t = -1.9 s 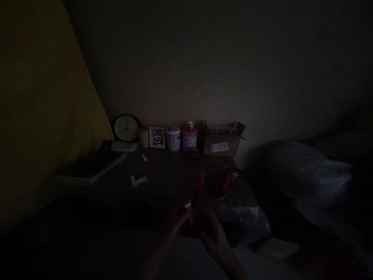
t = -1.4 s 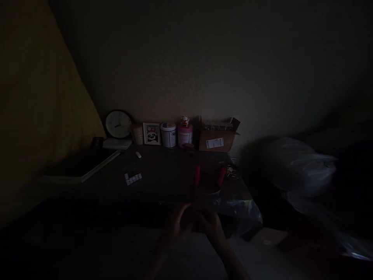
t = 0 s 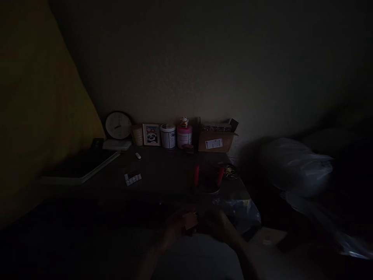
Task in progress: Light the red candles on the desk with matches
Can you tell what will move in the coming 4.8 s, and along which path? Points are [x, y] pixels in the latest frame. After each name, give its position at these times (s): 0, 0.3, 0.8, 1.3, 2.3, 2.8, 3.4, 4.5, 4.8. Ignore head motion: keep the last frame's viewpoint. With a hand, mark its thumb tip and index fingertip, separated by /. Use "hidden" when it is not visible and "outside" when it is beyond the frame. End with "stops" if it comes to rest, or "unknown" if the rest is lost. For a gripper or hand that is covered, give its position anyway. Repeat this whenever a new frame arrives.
small matchbox: [190, 220] [189, 219] [188, 216] [190, 217] [182, 207] [182, 209] [184, 208] [182, 205] [181, 204]
wooden matchstick: hidden hidden hidden hidden hidden [198, 199] hidden hidden [205, 193]
left hand: [187, 216]/[192, 209] [188, 214]/[192, 207] [187, 217]/[190, 201] [190, 211]/[193, 201] [185, 207]/[184, 198] [182, 204]/[183, 194] [183, 203]/[184, 194] unknown

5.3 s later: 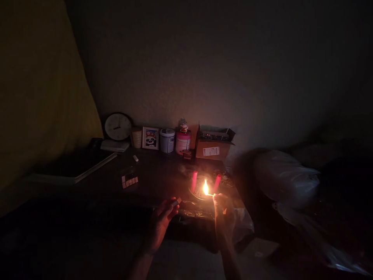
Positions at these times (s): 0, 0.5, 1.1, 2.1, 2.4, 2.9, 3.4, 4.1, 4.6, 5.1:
small matchbox: [174, 205] [169, 205] [167, 205] stops
wooden matchstick: [210, 194] [211, 195] [209, 196] [203, 180] [203, 178] [202, 174] [201, 172] stops
right hand: [218, 198]/[214, 198] [216, 198]/[215, 199] [212, 199]/[211, 200] [207, 185]/[207, 184] [208, 182]/[208, 182] [207, 179]/[207, 179] [206, 174]/[206, 176] [205, 171]/[203, 176] stops

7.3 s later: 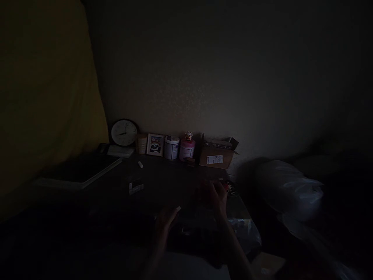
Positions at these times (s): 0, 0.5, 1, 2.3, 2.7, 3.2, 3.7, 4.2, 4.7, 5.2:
small matchbox: [175, 211] [176, 211] [176, 211] [196, 225] [199, 232] [201, 238] [199, 234] [199, 232] [198, 232] [194, 227]
left hand: [176, 209]/[175, 205] [176, 209]/[176, 205] [175, 209]/[175, 205] [193, 229]/[195, 217] [196, 240]/[198, 222] [196, 242]/[200, 227] [195, 236]/[200, 226] [194, 233]/[198, 226] [191, 232]/[197, 226] [191, 232]/[192, 224]

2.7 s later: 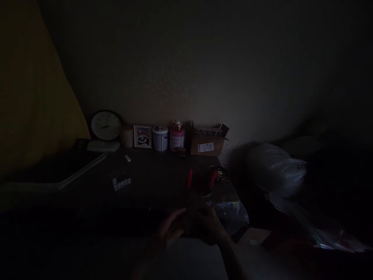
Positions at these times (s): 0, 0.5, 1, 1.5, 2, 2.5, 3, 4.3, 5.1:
small matchbox: [188, 220] [189, 226] [187, 222] [187, 220] [186, 220] [182, 216] [175, 214] [174, 206] [170, 207]
wooden matchstick: hidden hidden hidden hidden hidden [200, 200] hidden [205, 193] [202, 189]
left hand: [183, 228]/[186, 210] [183, 230]/[188, 215] [182, 225]/[188, 214] [181, 222]/[186, 214] [179, 221]/[185, 214] [178, 221]/[179, 213] [176, 208]/[177, 204] [169, 206]/[170, 204] [170, 204]/[171, 200]
right hand: [191, 211]/[190, 216] [197, 208]/[196, 212] [194, 208]/[194, 206] [194, 206]/[194, 207] [194, 207]/[195, 209] [204, 198]/[203, 199] [196, 210]/[193, 206] [209, 196]/[207, 195] [206, 193]/[204, 193]

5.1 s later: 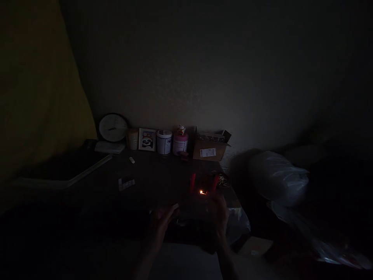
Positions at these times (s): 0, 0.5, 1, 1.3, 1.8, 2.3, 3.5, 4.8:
wooden matchstick: [205, 193] [200, 183] [198, 176] [196, 174] [195, 174] [196, 173] [198, 172] hidden
right hand: [209, 197]/[207, 197] [204, 187]/[203, 187] [202, 180]/[202, 181] [200, 177]/[200, 178] [198, 176]/[199, 178] [200, 176]/[199, 178] [203, 174]/[202, 175] [249, 196]/[248, 199]

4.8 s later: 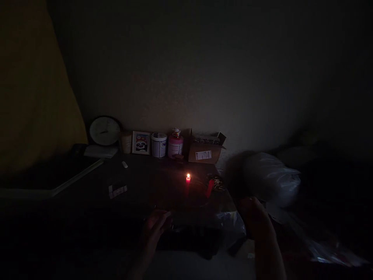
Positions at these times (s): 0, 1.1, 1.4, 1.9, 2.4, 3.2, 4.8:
small matchbox: [166, 217] [171, 216] [174, 220] [178, 225] [180, 229] [179, 231] [179, 233]
left hand: [166, 213]/[167, 214] [170, 214]/[168, 216] [176, 217]/[173, 220] [181, 224]/[178, 222] [180, 230]/[180, 223] [180, 236]/[180, 225] [182, 235]/[182, 229]
right hand: [245, 200]/[243, 203] [227, 181]/[227, 181] [222, 203]/[218, 211] [185, 233]/[183, 229] [182, 237]/[183, 228] [180, 240]/[182, 223] [180, 242]/[181, 225]

